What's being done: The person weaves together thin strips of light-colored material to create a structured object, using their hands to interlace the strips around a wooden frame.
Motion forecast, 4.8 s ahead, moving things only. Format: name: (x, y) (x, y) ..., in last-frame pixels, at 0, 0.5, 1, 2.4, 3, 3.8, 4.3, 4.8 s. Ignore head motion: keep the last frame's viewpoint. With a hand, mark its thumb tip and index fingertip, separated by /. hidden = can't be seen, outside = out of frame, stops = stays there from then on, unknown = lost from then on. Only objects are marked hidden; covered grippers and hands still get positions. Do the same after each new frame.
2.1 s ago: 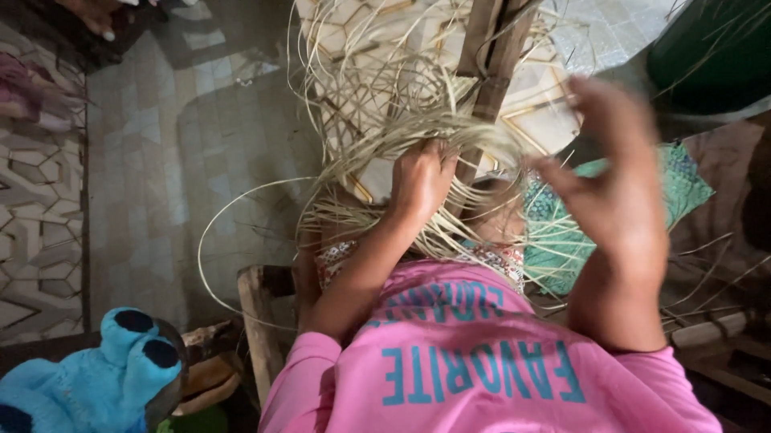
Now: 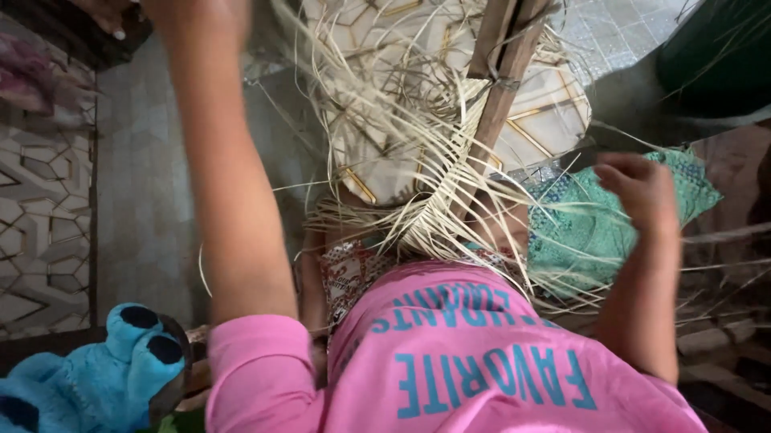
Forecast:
partly woven bunch of pale straw strips: (443, 174) (441, 180) (441, 185) (451, 165) (448, 167) (439, 173) (440, 172) (429, 167)
left hand: (300, 22)/(298, 59) (420, 191)/(424, 187) (412, 205)/(416, 197) (445, 151)/(441, 152) (412, 174)/(423, 167) (280, 154)/(190, 84) (393, 167)/(388, 177) (346, 226)/(353, 225)
right hand: (599, 171)/(599, 159) (473, 152)/(464, 142) (453, 168)/(422, 145) (467, 145)/(457, 134) (459, 154)/(458, 144) (747, 338)/(731, 319) (459, 297)/(447, 292) (478, 192)/(473, 184)

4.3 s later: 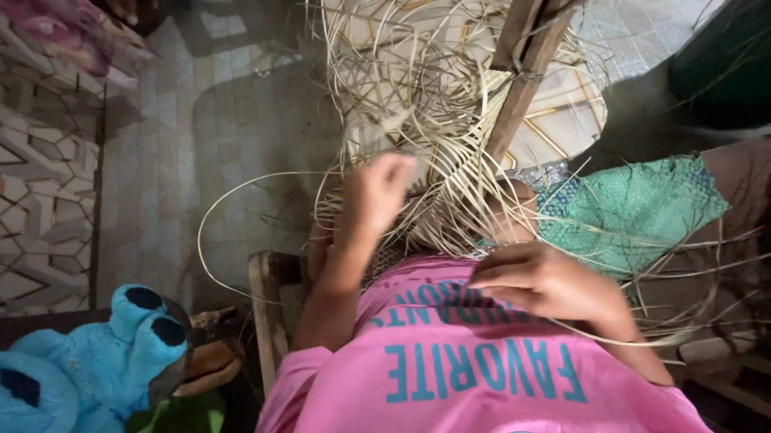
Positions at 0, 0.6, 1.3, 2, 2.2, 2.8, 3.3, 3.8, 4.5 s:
left hand: (415, 164)/(408, 174) (363, 221)/(369, 221) (443, 186)/(451, 175) (442, 183)/(436, 177) (440, 185)/(435, 171) (442, 184)/(444, 179) (440, 186)/(445, 184) (448, 186)/(452, 181) (436, 179)/(446, 173)
right hand: (481, 294)/(470, 289) (500, 192)/(496, 184) (494, 160)/(488, 149) (478, 140)/(466, 142) (465, 148)/(458, 148) (467, 159)/(455, 163) (449, 174)/(444, 166) (457, 216)/(445, 211) (456, 204)/(453, 195)

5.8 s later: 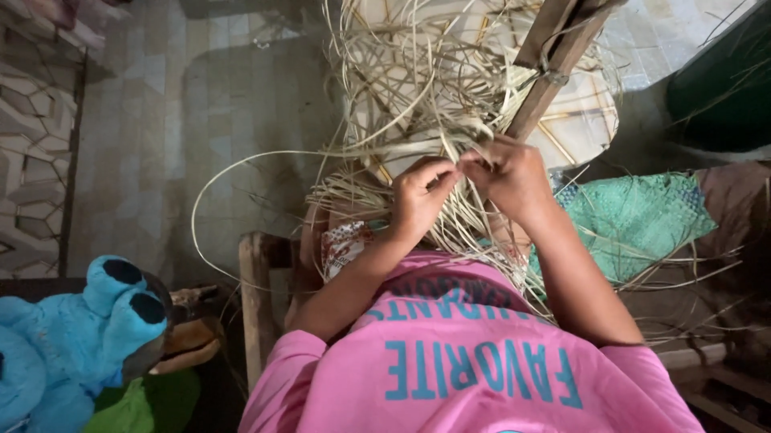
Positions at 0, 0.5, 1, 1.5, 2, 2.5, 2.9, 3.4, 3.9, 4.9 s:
partly woven bunch of pale straw strips: (464, 166) (468, 173) (470, 173) (469, 170) (468, 169) (470, 170) (471, 167) (478, 170) stops
left hand: (460, 172)/(458, 171) (467, 180)/(466, 172) (463, 182)/(462, 180) (467, 172)/(461, 174) (461, 174)/(465, 171) (468, 173)/(455, 180) (472, 169)/(472, 165) (476, 167)/(471, 169) (479, 166)/(472, 160) (492, 168)/(482, 161)
right hand: (460, 169)/(461, 159) (481, 230)/(471, 215) (470, 164)/(466, 158) (472, 166)/(479, 158) (476, 165)/(478, 181) (467, 155)/(474, 147) (481, 179)/(492, 169) (513, 152)/(516, 142) (507, 173)/(513, 169) (530, 147)/(551, 134)

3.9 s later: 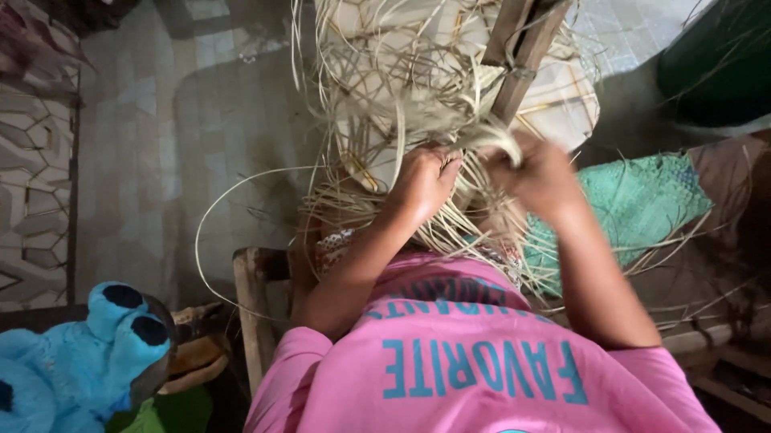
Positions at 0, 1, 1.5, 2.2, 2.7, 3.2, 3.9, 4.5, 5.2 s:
left hand: (465, 161)/(458, 155) (476, 162)/(466, 156) (473, 176)/(470, 169) (465, 162)/(457, 167) (458, 155)/(451, 167) (462, 150)/(452, 154) (463, 147)/(459, 154) (463, 161)/(460, 156) (473, 149)/(457, 143)
right hand: (490, 166)/(496, 162) (509, 139)/(529, 124) (477, 145)/(479, 145) (474, 148)/(481, 147) (471, 172)/(477, 165) (496, 143)/(508, 132) (499, 179)/(495, 174) (482, 157)/(484, 168) (468, 146)/(481, 136)

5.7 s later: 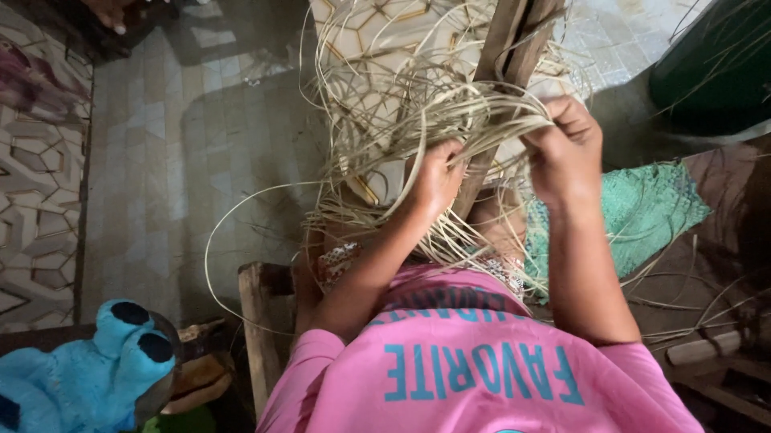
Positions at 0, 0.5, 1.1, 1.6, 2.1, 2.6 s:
partly woven bunch of pale straw strips: (453, 166) (454, 164) (450, 161) (459, 169) (463, 186) (470, 188)
left hand: (474, 158)/(472, 156) (452, 156)/(454, 162) unknown
right hand: (513, 114)/(528, 118) (483, 202)/(475, 175) (602, 180)/(622, 130) (708, 188)/outside (530, 160)/(546, 97) (584, 118)/(590, 43)

